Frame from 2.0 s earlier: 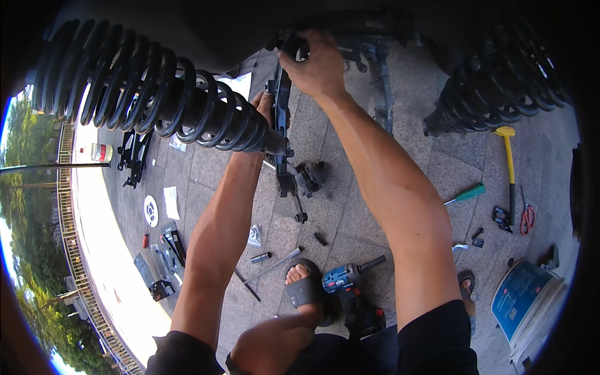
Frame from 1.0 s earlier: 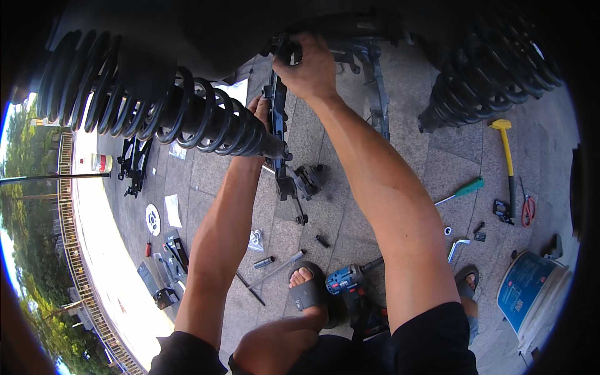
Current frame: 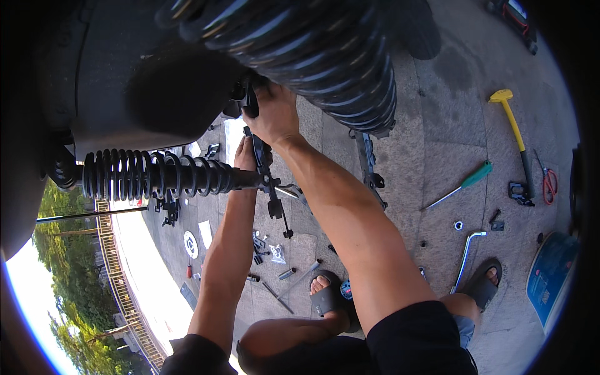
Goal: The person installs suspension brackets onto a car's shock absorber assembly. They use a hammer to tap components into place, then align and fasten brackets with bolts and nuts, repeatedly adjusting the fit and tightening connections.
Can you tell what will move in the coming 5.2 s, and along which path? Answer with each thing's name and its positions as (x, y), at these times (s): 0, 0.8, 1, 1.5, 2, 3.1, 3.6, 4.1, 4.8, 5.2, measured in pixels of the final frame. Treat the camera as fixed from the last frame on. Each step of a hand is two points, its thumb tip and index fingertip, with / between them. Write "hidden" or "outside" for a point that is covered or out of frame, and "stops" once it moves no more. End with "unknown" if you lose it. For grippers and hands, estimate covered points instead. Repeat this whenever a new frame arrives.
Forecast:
black metal U-shaped swingarm: (262, 155) (256, 168) (256, 169) (257, 166) (258, 165) (262, 156) (261, 153) (262, 151) stops
right hand: (245, 112)/(255, 92) (231, 119)/(238, 108) (232, 119)/(239, 106) (234, 115)/(241, 103) (237, 108)/(243, 105) (246, 114)/(257, 83) (246, 116)/(255, 83) (253, 102)/(257, 82) (252, 106)/(256, 81) (251, 108)/(260, 80)

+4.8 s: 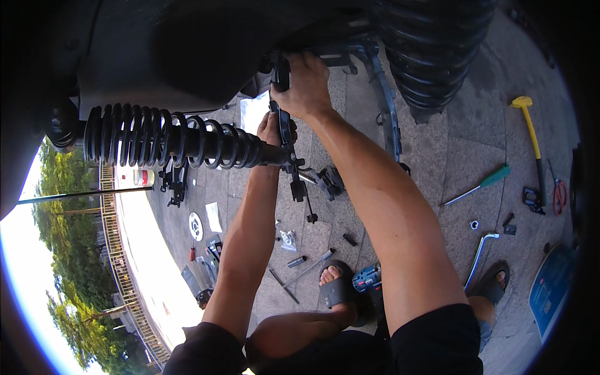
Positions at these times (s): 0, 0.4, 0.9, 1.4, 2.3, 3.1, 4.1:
black metal U-shaped swingarm: (285, 129) (287, 128) (330, 108) (339, 102) (339, 103) (334, 104) (313, 112)
left hand: (271, 111)/(282, 114) (273, 109)/(284, 112) (271, 106)/(282, 110) (277, 104)/(287, 106) (276, 102)/(288, 104) (273, 104)/(280, 97) (288, 115)/(282, 101)
right hand: (278, 81)/(284, 56) (276, 84)/(288, 56) (394, 168)/(394, 155) (399, 149)/(406, 142) (393, 152)/(403, 141) (311, 76)/(331, 52) (274, 55)/(293, 40)

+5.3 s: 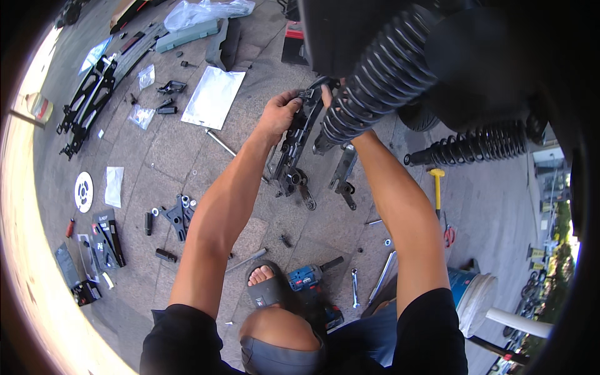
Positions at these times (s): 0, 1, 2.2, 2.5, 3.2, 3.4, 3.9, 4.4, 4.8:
black metal U-shaped swingarm: (309, 136) (320, 147) (330, 142) (331, 145) (339, 147) (339, 149) (341, 149) (341, 147) (336, 144)
left hand: (301, 100)/(305, 95) (312, 103)/(316, 101) (324, 95)/(328, 110) (327, 102)/(325, 111) (335, 106)/(333, 118) (333, 108)/(330, 115) (336, 114)/(330, 117) (335, 112)/(332, 114) (315, 93)/(325, 112)
right hand: (340, 87)/(342, 73) (320, 113)/(319, 105) (326, 113)/(321, 112) (330, 113)/(323, 112) (340, 111)/(331, 118) (338, 112)/(331, 116) (338, 118)/(332, 118) (338, 114)/(331, 117) (342, 109)/(330, 115)

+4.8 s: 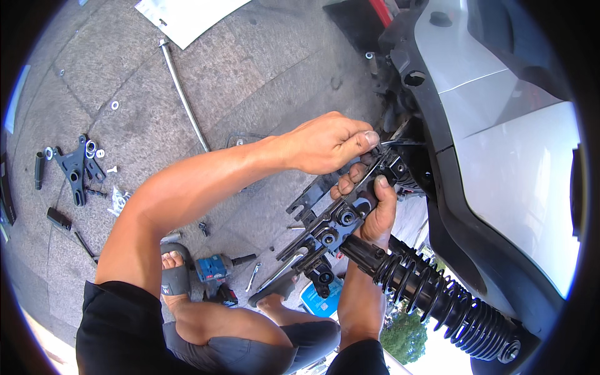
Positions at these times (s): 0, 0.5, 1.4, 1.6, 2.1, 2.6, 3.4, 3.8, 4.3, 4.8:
left hand: (377, 136)/(359, 152) (371, 141)/(375, 158) (373, 149)/(382, 148) (373, 153)/(385, 151) (368, 148)/(385, 146) (372, 146)/(389, 152) (375, 141)/(393, 160) (366, 145)/(385, 161) (373, 138)/(394, 162) (374, 138)/(390, 162)
right hand: (384, 176)/(360, 158) (383, 167)/(359, 158) (385, 169)/(362, 164) (379, 173)/(363, 163) (381, 178)/(370, 154) (388, 214)/(388, 214) (402, 132)/(396, 131) (392, 129)/(393, 127) (399, 129)/(389, 129) (398, 133)/(391, 128)

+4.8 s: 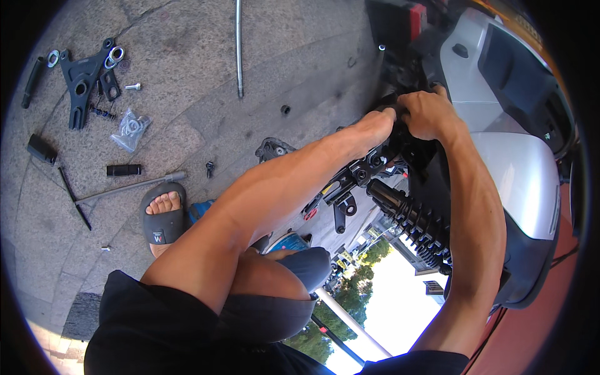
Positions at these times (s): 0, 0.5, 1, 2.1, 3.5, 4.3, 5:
black metal U-shaped swingarm: (364, 169) (363, 160) (355, 154) (365, 146) (369, 145) (369, 151) (386, 162)
left hand: (394, 115)/(399, 136) (394, 126)/(399, 144) (384, 114)/(391, 134) (378, 110)/(381, 116) (393, 96)/(389, 116) (396, 115)/(392, 113) (398, 119)/(400, 115)
right hand: (412, 117)/(404, 112) (376, 206)/(378, 196) (350, 182)/(327, 155) (343, 179)/(332, 148) (349, 179)/(335, 143) (357, 183)/(343, 144) (381, 200)/(384, 178)

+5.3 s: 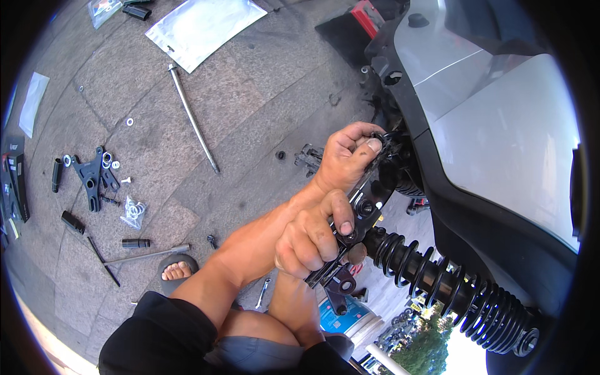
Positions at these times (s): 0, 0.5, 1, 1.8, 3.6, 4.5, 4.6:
black metal U-shaped swingarm: (367, 202) (365, 202) (362, 208) (354, 210) (321, 189) (319, 159) (318, 157)
left hand: (376, 143)/(382, 135) (376, 143)/(381, 138) (376, 149)/(382, 137) (370, 160)/(383, 146) (370, 138)/(353, 127) (375, 140)/(369, 107) (374, 141)/(369, 107)
right hand: (363, 257)/(353, 230) (357, 264)/(346, 238) (355, 265)/(342, 243) (354, 266)/(332, 248) (318, 229)/(292, 201) (409, 89)/(409, 86) (406, 85)/(405, 83)

